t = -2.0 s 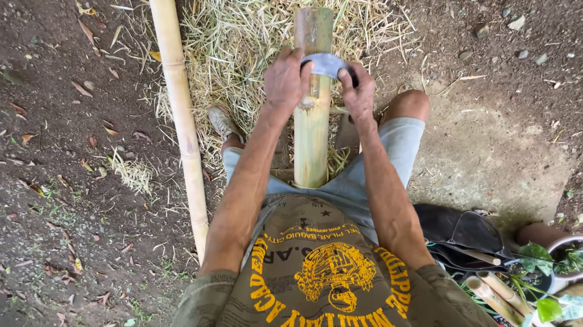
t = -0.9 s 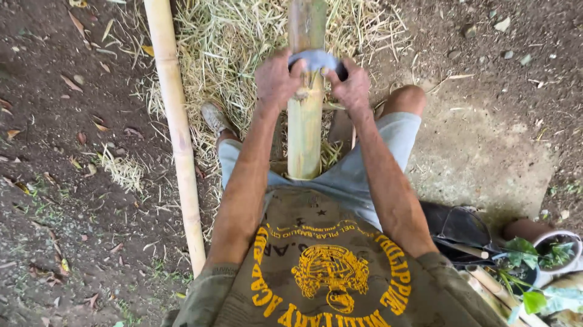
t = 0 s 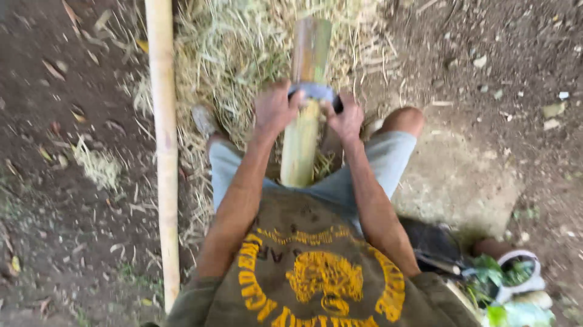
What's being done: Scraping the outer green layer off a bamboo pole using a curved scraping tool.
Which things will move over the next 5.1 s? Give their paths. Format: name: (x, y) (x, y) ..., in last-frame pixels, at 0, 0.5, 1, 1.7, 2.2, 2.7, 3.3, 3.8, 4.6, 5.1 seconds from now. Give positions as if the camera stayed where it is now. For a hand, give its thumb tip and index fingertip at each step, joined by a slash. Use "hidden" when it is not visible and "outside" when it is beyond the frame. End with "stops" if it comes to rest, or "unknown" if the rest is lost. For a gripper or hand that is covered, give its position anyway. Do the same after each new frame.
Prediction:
curved sickle blade: (318, 92) (313, 127) (312, 117) (308, 99) (303, 119) (309, 132) (307, 125) (309, 104) (309, 118) (308, 119)
left hand: (300, 84)/(289, 88) (295, 114)/(289, 110) (296, 110)/(285, 105) (280, 76)/(277, 88) (277, 98)/(277, 93) (266, 101)/(269, 106) (259, 100)/(265, 106) (258, 72)/(261, 76) (258, 86)/(263, 94) (259, 87)/(261, 91)
right hand: (321, 97)/(337, 90) (315, 128)/(331, 124) (314, 120)/(332, 121) (327, 104)/(328, 103) (320, 131)/(322, 115) (365, 103)/(357, 107) (357, 93)/(350, 101) (361, 66)/(352, 75) (358, 82)/(350, 90) (360, 88)/(351, 94)

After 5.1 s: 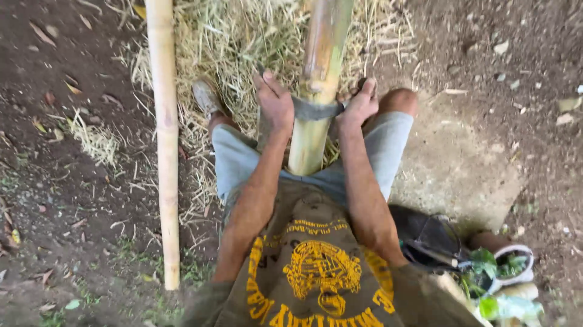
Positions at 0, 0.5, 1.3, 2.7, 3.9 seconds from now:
curved sickle blade: (317, 111) (318, 116) (317, 112) (317, 133) (334, 112)
left hand: (270, 73)/(270, 77) (268, 76)/(270, 78) (272, 75)/(280, 82) (287, 92)/(288, 96) (326, 164)/(301, 126)
right hand: (374, 82)/(363, 87) (378, 79)/(370, 86) (380, 81)/(374, 86) (319, 148)/(334, 126) (338, 119)/(364, 109)

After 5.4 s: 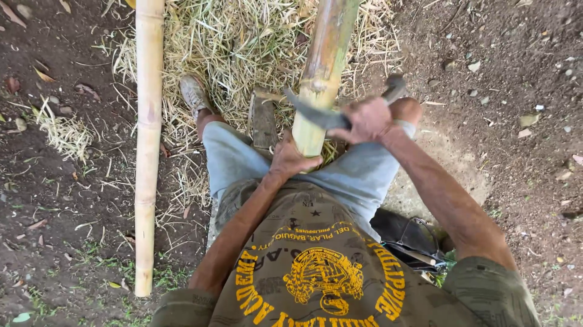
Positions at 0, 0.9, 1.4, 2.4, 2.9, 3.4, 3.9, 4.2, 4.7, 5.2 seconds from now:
curved sickle blade: (330, 120) (357, 69) (348, 60) (344, 71) (336, 79) (350, 64) (345, 67) (342, 69) (334, 78) (346, 65)
left hand: (321, 160)/(299, 134) (319, 171)/(290, 145) (316, 170)/(287, 148) stops
right hand: (334, 134)/(356, 122) (361, 86)/(362, 91) (345, 77)/(352, 86) (348, 85)/(353, 92) (336, 88)/(349, 97) (343, 84)/(351, 93) (348, 77)/(358, 91) (347, 83)/(356, 94) (334, 89)/(344, 98) (341, 85)/(345, 94)

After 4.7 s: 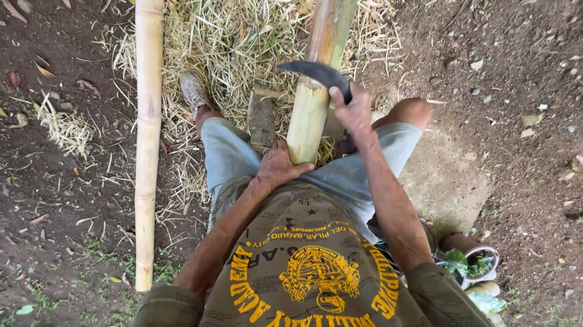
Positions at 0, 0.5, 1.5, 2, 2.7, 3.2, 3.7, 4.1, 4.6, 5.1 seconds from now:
curved sickle blade: (331, 77) (343, 64) (330, 76) (343, 59) (327, 76) (340, 64) (329, 72) (334, 67) (328, 78) (346, 58)

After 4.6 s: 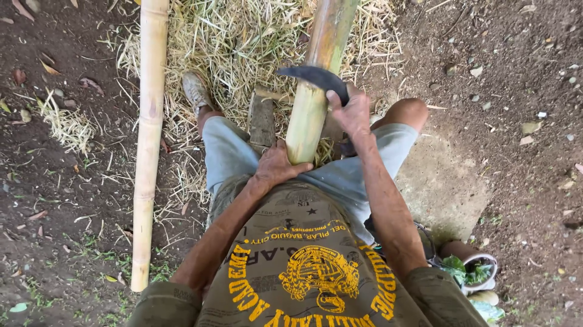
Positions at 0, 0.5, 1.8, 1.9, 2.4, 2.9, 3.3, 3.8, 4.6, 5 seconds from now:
curved sickle blade: (328, 81) (346, 62) (315, 91) (331, 71) (323, 84) (333, 70) (318, 92) (330, 65) (322, 87) (340, 65)
right hand: (332, 92)/(341, 97) (341, 85)/(346, 92) (323, 99)/(331, 104) (333, 90)/(339, 98) (327, 99)/(330, 99) (335, 88)/(340, 94) (328, 98)/(333, 99) (334, 82)/(340, 86) (333, 93)/(337, 95) (344, 82)/(347, 88)

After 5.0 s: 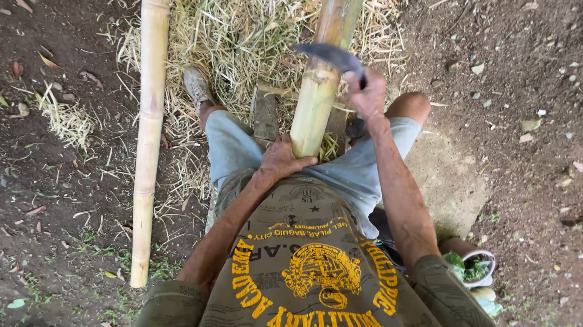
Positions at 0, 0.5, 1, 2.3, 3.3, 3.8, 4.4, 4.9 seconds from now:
curved sickle blade: (343, 60) (336, 70) (357, 52) (330, 76) (328, 69) (334, 51) (347, 43) (326, 72)
right hand: (347, 78)/(350, 84) (343, 81)/(349, 90) (351, 72)/(352, 78) (342, 82)/(342, 84) (336, 79)/(343, 83) (344, 68)/(351, 72) (348, 70)/(351, 76) (335, 85)/(341, 84)

